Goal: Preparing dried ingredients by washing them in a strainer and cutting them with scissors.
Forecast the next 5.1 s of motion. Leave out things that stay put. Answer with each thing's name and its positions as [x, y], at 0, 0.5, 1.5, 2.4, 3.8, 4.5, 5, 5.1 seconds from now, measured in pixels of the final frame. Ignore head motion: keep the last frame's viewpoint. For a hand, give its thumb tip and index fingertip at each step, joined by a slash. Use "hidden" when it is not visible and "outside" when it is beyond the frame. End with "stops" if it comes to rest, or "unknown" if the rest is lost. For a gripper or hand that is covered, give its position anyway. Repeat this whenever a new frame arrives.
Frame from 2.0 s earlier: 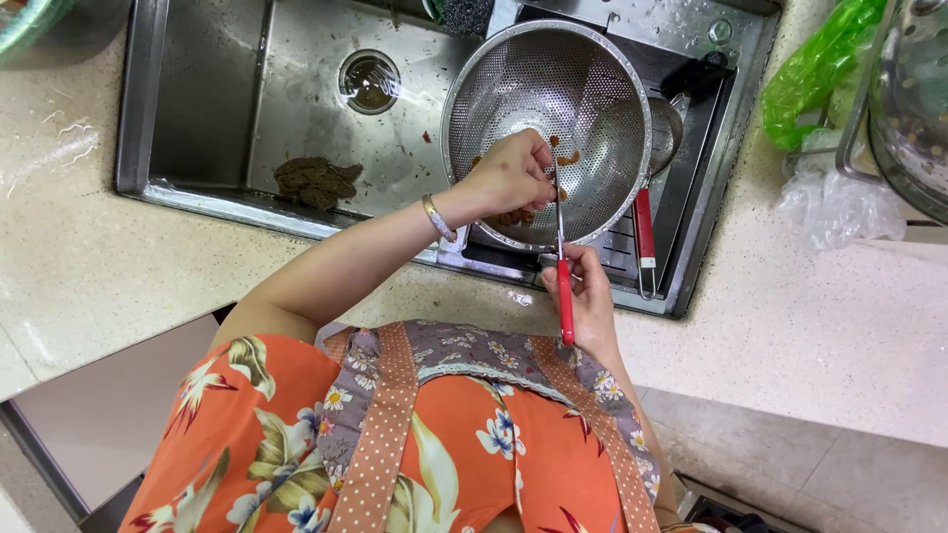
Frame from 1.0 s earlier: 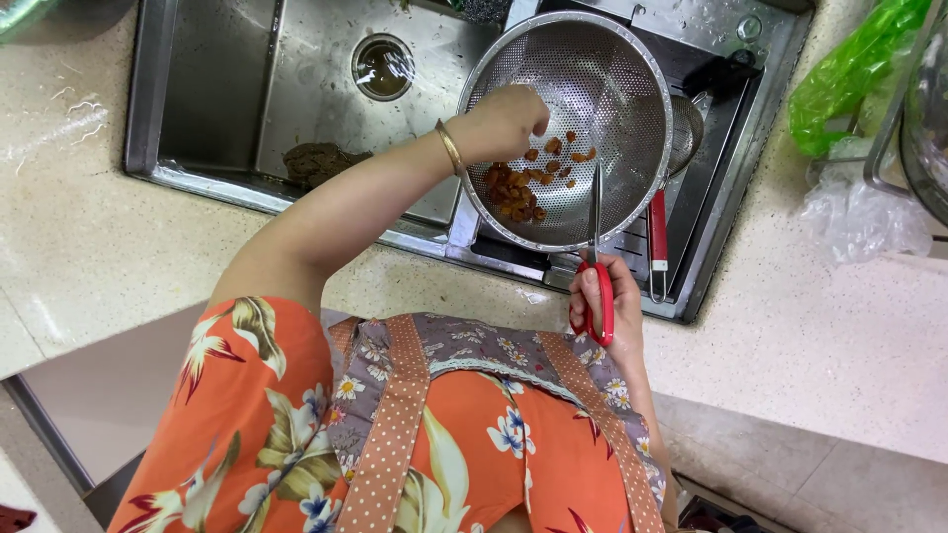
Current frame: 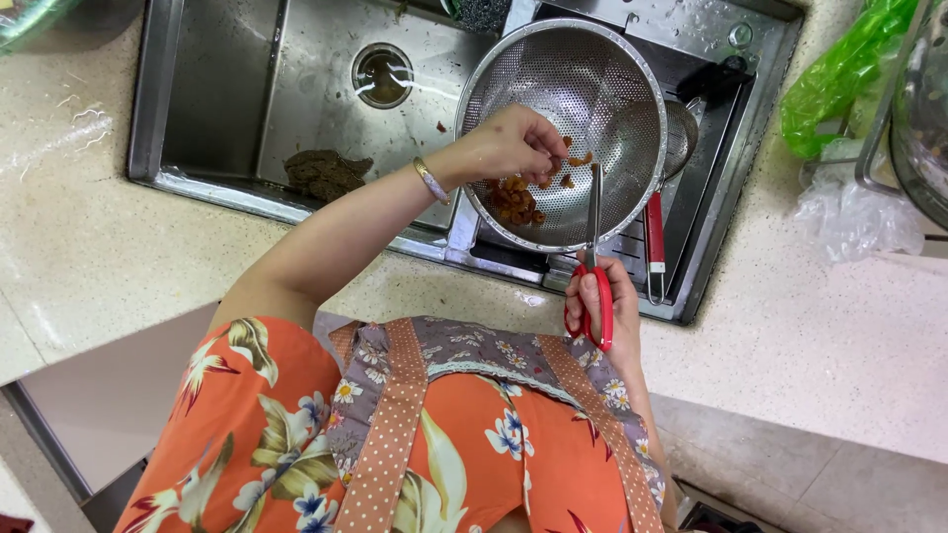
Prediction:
red-handled scissors: [592, 262] [573, 258] [580, 261] [587, 261] [571, 255] [586, 255] stops
left hand: [546, 166]/[565, 155] [563, 189]/[562, 160] [541, 166]/[554, 157] [514, 164]/[520, 163] [562, 198]/[564, 191] [534, 176]/[548, 174] [515, 193]/[530, 186] [515, 189]/[527, 186]
right hand: [591, 273]/[583, 258] [564, 270]/[566, 254] [584, 273]/[567, 255] [584, 271]/[576, 262] [559, 267]/[558, 254] [586, 259]/[574, 255] stops

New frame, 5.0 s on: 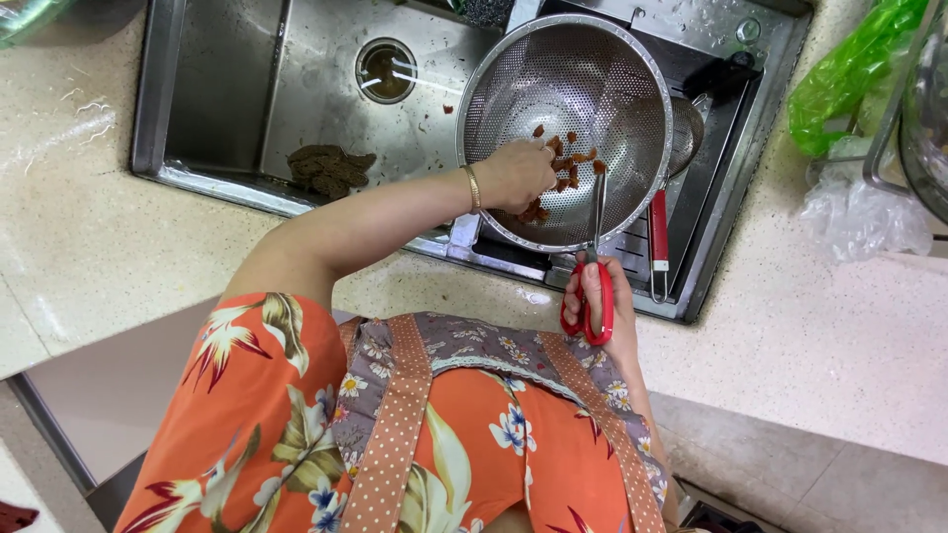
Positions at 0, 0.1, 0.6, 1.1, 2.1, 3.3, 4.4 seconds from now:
red-handled scissors: [592, 259] [594, 259] [575, 261] [579, 259] [573, 255] [583, 260] [568, 259]
left hand: [518, 193]/[533, 187] [518, 190]/[530, 187] [562, 199]/[566, 191] [531, 177]/[536, 177] [565, 194]/[566, 188] [527, 143]/[537, 146] [557, 206]/[565, 195]
right hand: [596, 263]/[581, 257] [596, 264]/[582, 257] [570, 271]/[564, 258] [570, 266]/[567, 261] [568, 263]/[561, 254] [583, 269]/[573, 259] [561, 268]/[557, 255]

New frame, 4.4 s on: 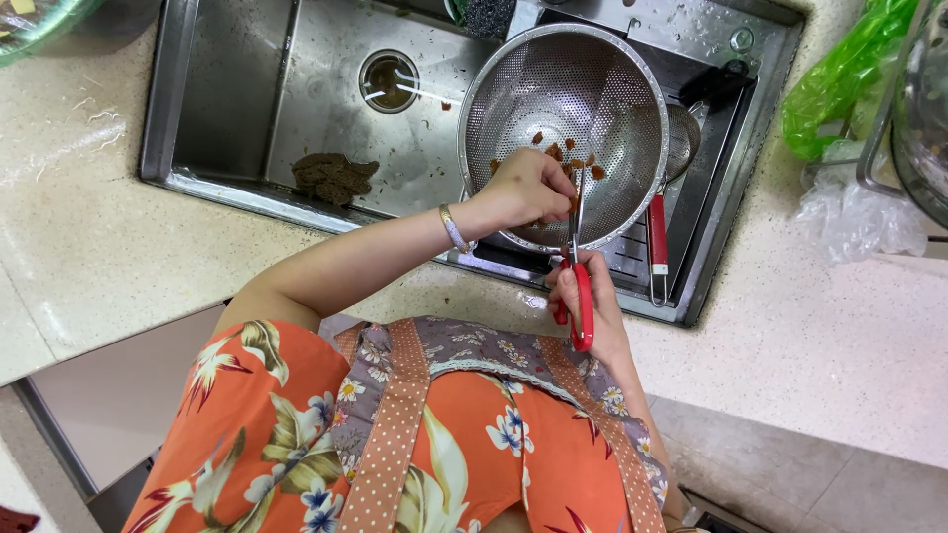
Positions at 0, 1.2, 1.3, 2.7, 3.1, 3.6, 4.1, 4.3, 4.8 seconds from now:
red-handled scissors: [575, 261] [599, 258] [599, 259] [577, 263] [578, 260] [585, 261] [581, 261] [577, 262] [585, 258]
left hand: [564, 208]/[571, 197] [511, 168]/[517, 174] [510, 160]/[523, 169] [570, 195]/[570, 177] [559, 183]/[562, 167] [515, 146]/[521, 145] [550, 176]/[559, 164] [565, 188]/[568, 178] [555, 161]/[558, 154]
right hand: [567, 270]/[563, 257] [604, 263]/[587, 259] [605, 264]/[589, 260] [575, 268]/[562, 254] [573, 264]/[564, 258] stops

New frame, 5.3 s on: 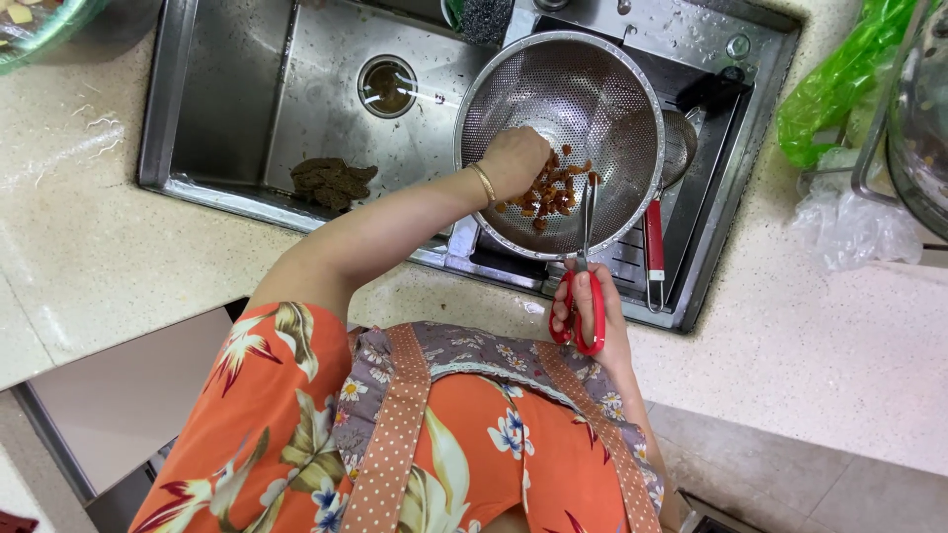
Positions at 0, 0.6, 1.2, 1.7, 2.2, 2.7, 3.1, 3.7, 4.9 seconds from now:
red-handled scissors: [581, 268] [588, 267] [578, 260] [582, 258] [667, 214] [635, 119] [564, 118] [485, 105] hidden
large perforated steel colander: [558, 145] [558, 145] [558, 145] [558, 145] [558, 145] [558, 145] [558, 145] [558, 145] [630, 250]
orange-brown dried food pieces: [548, 191] [548, 191] [548, 191] [548, 191] [548, 191] [548, 191] [548, 191] [548, 191] [605, 270]
left hand: [526, 156]/[527, 159] [557, 185]/[564, 180] [576, 201]/[572, 197] [576, 194]/[569, 191] [529, 128]/[538, 120] [438, 74]/[443, 72] [484, 66]/[487, 33] [465, 116]/[475, 110] unknown
right hand: [586, 268]/[569, 263] [594, 271]/[576, 261] [565, 269]/[565, 255] [573, 266]/[569, 254] [649, 233]/[668, 197] [625, 121]/[622, 83] [569, 152]/[581, 104] [490, 28]/[482, 13] [583, 319]/[574, 309]

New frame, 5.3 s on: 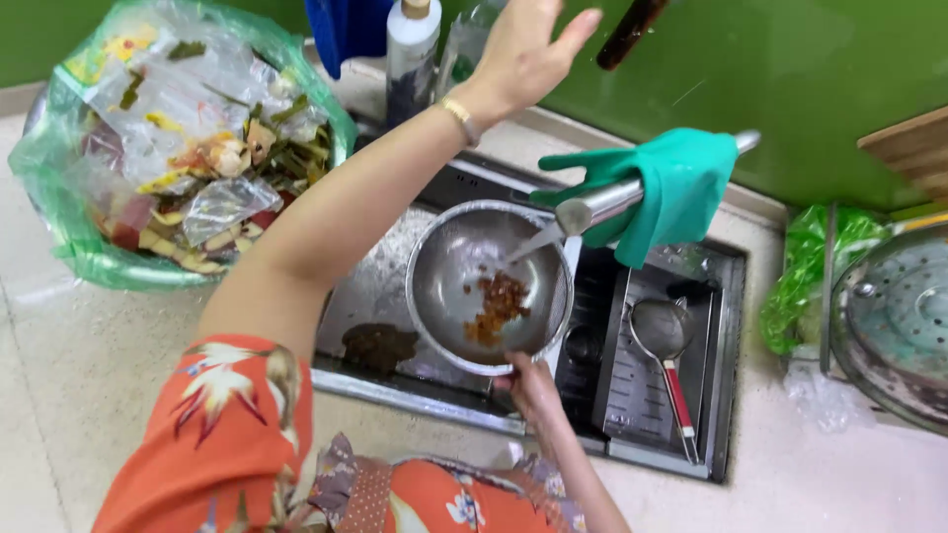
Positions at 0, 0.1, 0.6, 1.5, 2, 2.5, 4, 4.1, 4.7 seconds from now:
large perforated steel colander: [490, 287] [487, 256] [488, 232] [479, 237] [468, 222] [493, 224] [497, 224] [486, 220] [498, 226]
orange-brown dried food pieces: [498, 303] [495, 275] [485, 249] [433, 285] [446, 286] [451, 293] hidden hidden [476, 293]
left hand: [556, 47]/[551, 25] [522, 108]/[519, 108] [452, 218]/[426, 167] [422, 277]/[415, 242] [424, 275]/[416, 238] [439, 270]/[426, 236] [440, 269]/[436, 237] [429, 267]/[425, 234] [439, 272]/[435, 238]
right hand: [510, 354]/[504, 352] [509, 330]/[500, 330] [502, 305]/[503, 300] [430, 264]/[442, 260] [469, 256]/[480, 245] [448, 255]/[451, 253] [449, 264]/[451, 261] [467, 274]/[460, 266] [453, 239]/[460, 238]

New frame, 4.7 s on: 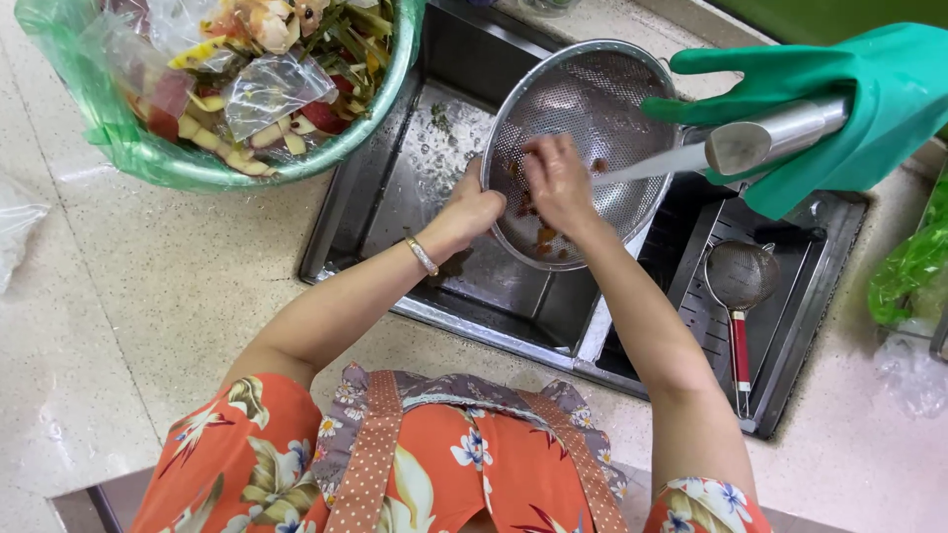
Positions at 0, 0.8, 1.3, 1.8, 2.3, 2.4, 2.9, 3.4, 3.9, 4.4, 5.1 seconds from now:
large perforated steel colander: [581, 155] [585, 155] [579, 134] [561, 130] [548, 100] [544, 102] [489, 186] [509, 218] [485, 223] [724, 189] [742, 209]
small red-handled mesh strainer: [738, 315] [738, 315] [738, 315] [738, 315] [738, 315] [738, 315] [740, 303] [722, 300] stops
orange-brown dried food pieces: [545, 230] [546, 229] [540, 196] [530, 189] [534, 152] [532, 157] [499, 242] [518, 272] [497, 273] [675, 227] [665, 241]
metal faucet lever: hidden hidden hidden hidden hidden hidden [717, 132] [717, 132] [686, 127] [679, 123] [670, 117]
left hand: [502, 201]/[501, 163] [500, 202]/[501, 154] [500, 193]/[500, 148] [488, 195]/[480, 147] [496, 174]/[463, 128] [489, 177]/[461, 130] [441, 259]/[428, 236] [453, 287]/[445, 265] [429, 299]/[434, 283] [638, 226]/[627, 184] [631, 246]/[643, 193]
right hand: [521, 166]/[529, 167] [549, 187]/[540, 174] [548, 192]/[550, 180] [588, 220]/[566, 164] [663, 249]/[688, 219] [689, 298]/[734, 271] [705, 333]/[712, 324] [713, 252]/[738, 225] [664, 152]/[669, 131] [736, 234]/[737, 217] [648, 237]/[663, 231]

